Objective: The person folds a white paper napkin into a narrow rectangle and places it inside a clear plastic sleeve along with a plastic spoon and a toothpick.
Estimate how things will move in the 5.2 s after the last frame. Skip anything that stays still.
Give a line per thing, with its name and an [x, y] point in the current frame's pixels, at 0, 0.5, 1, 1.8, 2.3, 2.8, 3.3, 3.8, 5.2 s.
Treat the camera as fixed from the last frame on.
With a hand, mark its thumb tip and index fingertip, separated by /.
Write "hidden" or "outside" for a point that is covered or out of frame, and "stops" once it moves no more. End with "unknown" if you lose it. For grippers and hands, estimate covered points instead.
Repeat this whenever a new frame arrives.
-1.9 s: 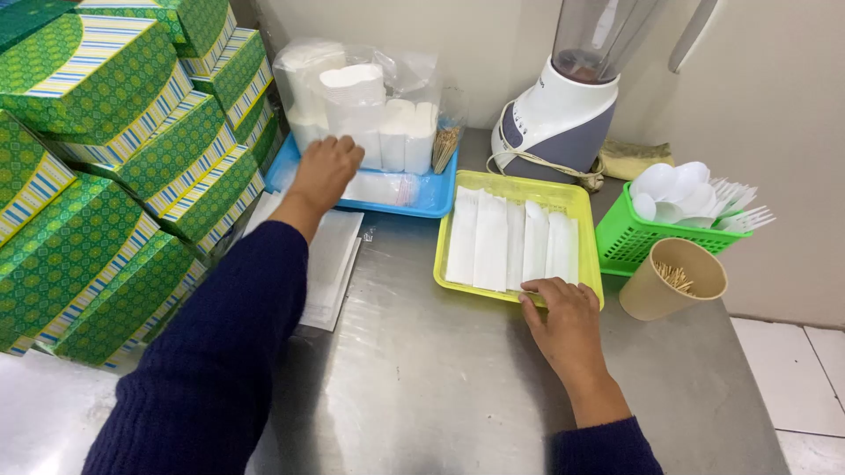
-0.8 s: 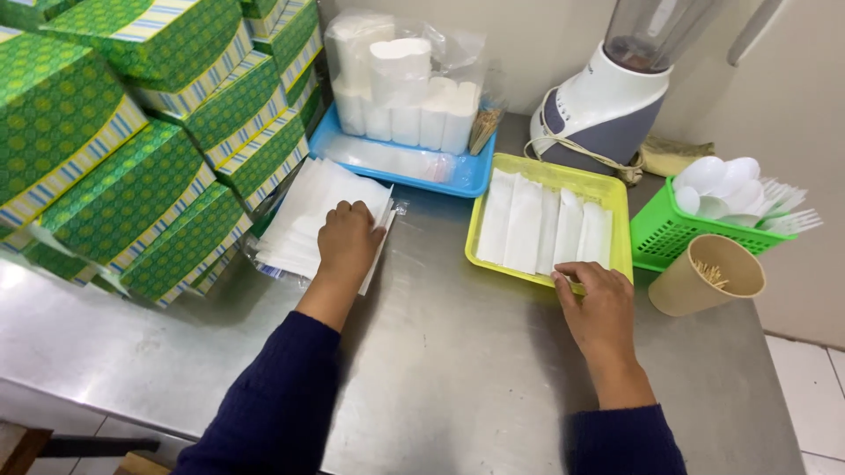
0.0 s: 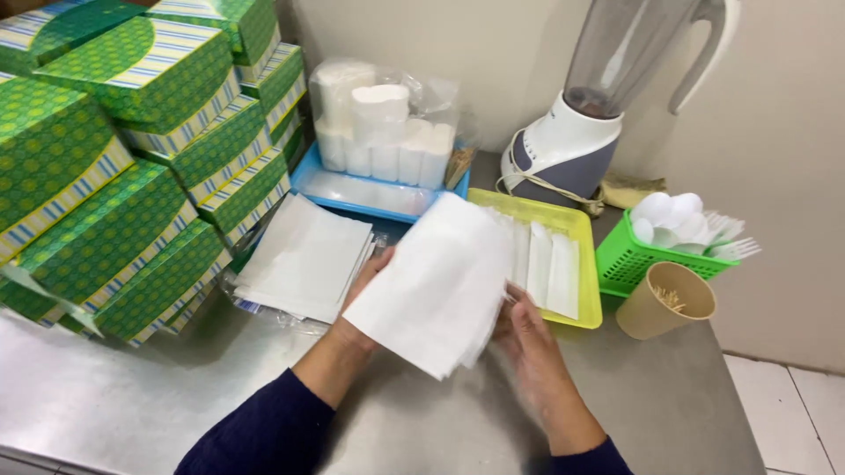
white paper napkin: [433, 284] [485, 327] [490, 309] [483, 323] [473, 400] [478, 436] [469, 430] [466, 423] outside
left hand: [410, 240]/[410, 237] [480, 317]/[480, 280] [432, 281]/[427, 275] [412, 264]/[417, 279] [417, 286]/[421, 293] [418, 327]/[418, 288] [440, 413]/[441, 352] [415, 381]/[417, 332] [419, 360]/[431, 325]
right hand: [520, 306]/[501, 284] [494, 319]/[493, 320] [590, 292]/[581, 293] [576, 429]/[561, 407] outside outside [493, 431]/[507, 367] [515, 399]/[532, 354] [713, 461]/[719, 439]

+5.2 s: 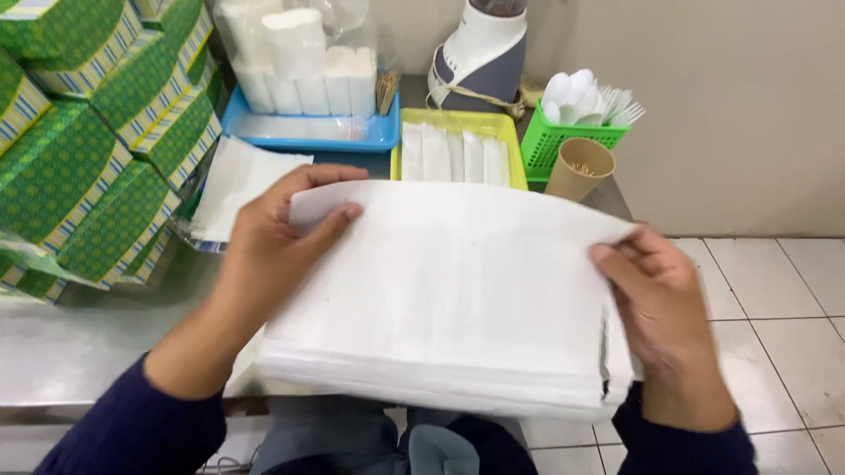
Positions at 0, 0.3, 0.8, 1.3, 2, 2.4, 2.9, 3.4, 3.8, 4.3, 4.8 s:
white paper napkin: [452, 297] [435, 327] [442, 304] [439, 303] [431, 304] [432, 335] [444, 299] [440, 297] [434, 294] [440, 295] [445, 300]
left hand: [355, 206]/[360, 179] [378, 217]/[376, 200] [377, 237]/[381, 190] [371, 285]/[375, 241] [377, 364]/[370, 300] [309, 384]/[361, 358] [352, 311]/[333, 328] [358, 298]/[342, 270] [433, 381]/[420, 316] [410, 399]/[389, 324] [399, 408]/[385, 331]
right hand: [593, 253]/[598, 237] [529, 249]/[529, 242] [521, 228]/[529, 206] [474, 273]/[468, 248] [483, 381]/[478, 325] [559, 406]/[509, 382] [529, 305]/[531, 321] [518, 311]/[529, 296] [489, 323]/[505, 291] [466, 400]/[495, 343] [438, 408]/[466, 342]

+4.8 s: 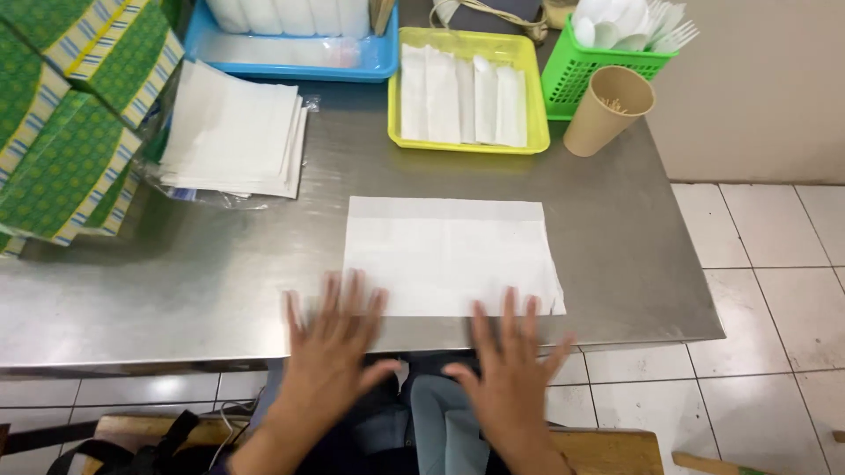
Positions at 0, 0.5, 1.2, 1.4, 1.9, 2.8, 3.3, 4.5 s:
white paper napkin: [452, 256] [447, 259] [551, 244] [517, 237] [451, 268] [444, 258] [440, 251] [443, 250]
left hand: [401, 369]/[385, 291] [461, 335]/[469, 312] [492, 233]/[493, 244] [447, 176]/[455, 188] [391, 186]/[388, 164] [390, 345]/[418, 320] [392, 326]/[389, 294] [401, 331]/[403, 311]
right hand: [442, 368]/[474, 303] [571, 344]/[585, 311] [593, 341]/[643, 289] [575, 312]/[605, 255] [504, 281]/[532, 231] [442, 359]/[425, 330] [502, 324]/[499, 311] [459, 374]/[492, 304]

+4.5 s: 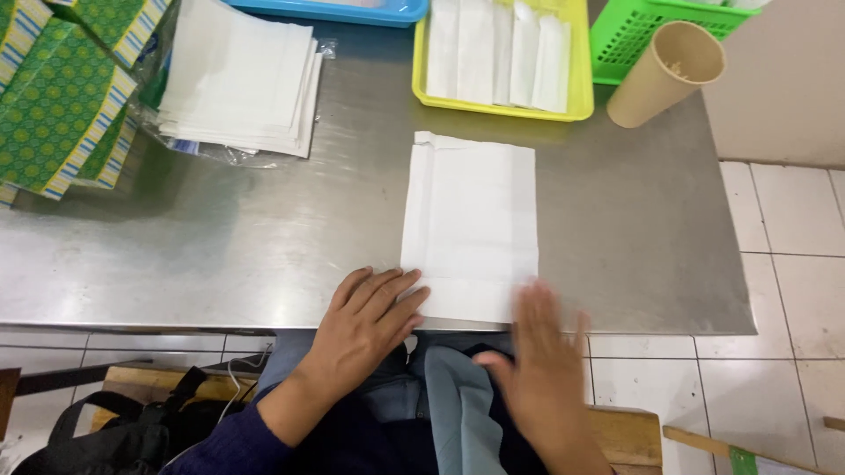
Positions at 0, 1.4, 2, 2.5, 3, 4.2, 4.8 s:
white paper napkin: [470, 227] [474, 231] [473, 227] [476, 229] [476, 225] [471, 228] [483, 281]
left hand: [420, 313]/[424, 292] [410, 284]/[405, 243] [414, 287]/[414, 269] [431, 297]/[441, 260] [450, 351]/[432, 254] [459, 364]/[449, 263] [436, 346]/[453, 311]
right hand: [478, 359]/[519, 288] [526, 284]/[526, 269] [518, 273]/[543, 237] [470, 334]/[520, 267] [430, 339]/[451, 254] [502, 252]/[526, 188] [514, 353]/[499, 310]

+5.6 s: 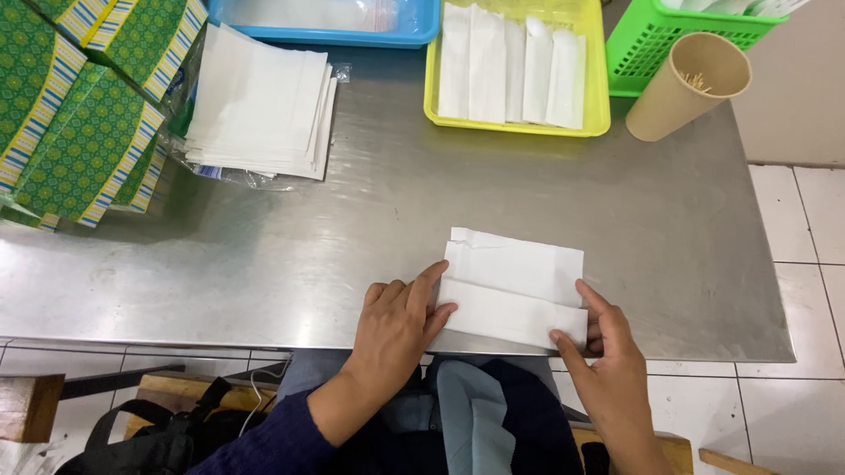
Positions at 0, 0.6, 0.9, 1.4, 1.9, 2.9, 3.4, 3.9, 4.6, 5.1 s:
white paper napkin: [512, 290] [509, 288] [508, 289] [503, 315] [489, 293] [487, 271] [486, 267] [483, 264] [484, 252] [485, 252]
left hand: [454, 302]/[441, 264] [441, 304]/[424, 312] [440, 290]/[436, 272] [443, 308]/[450, 279] [445, 263]/[451, 238] [420, 343]/[421, 310] [426, 351]/[430, 335] [417, 346]/[429, 320] [421, 301]/[419, 281] [424, 308]/[418, 283]
right hand: [556, 336]/[580, 283] [554, 327]/[575, 281] [551, 322]/[568, 283] [584, 394]/[566, 356] [534, 274]/[528, 252] [533, 359]/[540, 357] [501, 372]/[513, 329] [538, 356]/[527, 342] [529, 299]/[532, 282] [456, 371]/[495, 296]

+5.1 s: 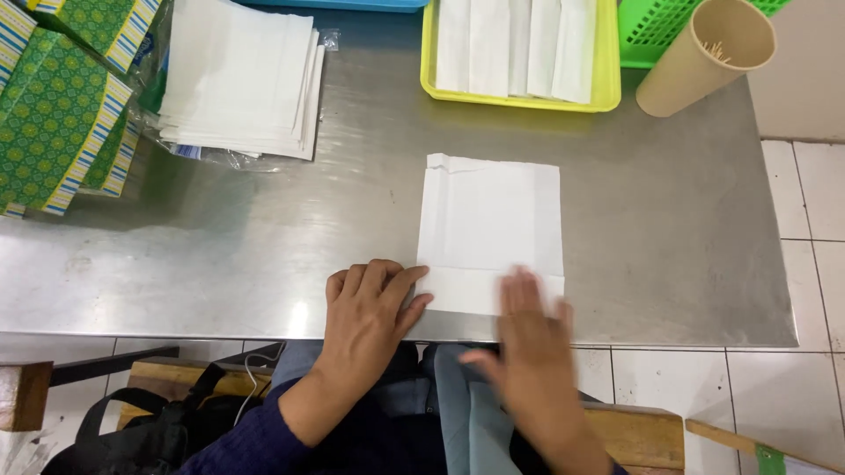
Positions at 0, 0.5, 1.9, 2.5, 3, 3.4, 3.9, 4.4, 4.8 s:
white paper napkin: [491, 236] [489, 237] [496, 259] [496, 260] [495, 260] [494, 259] [499, 260] stops
left hand: [427, 296]/[421, 270] [430, 297]/[438, 284] [434, 288]/[424, 272] [441, 300]/[435, 271] [421, 253]/[419, 239] [427, 231]/[419, 198] [432, 228]/[429, 210] [433, 226]/[428, 221] [433, 230]/[424, 210]
right hand: [461, 358]/[502, 283] [512, 282]/[557, 215] [556, 308]/[569, 261] [480, 349]/[536, 282] [555, 227]/[555, 208] [551, 230]/[556, 221] [559, 238]/[563, 217] [530, 232]/[539, 203] [539, 235]/[541, 222]

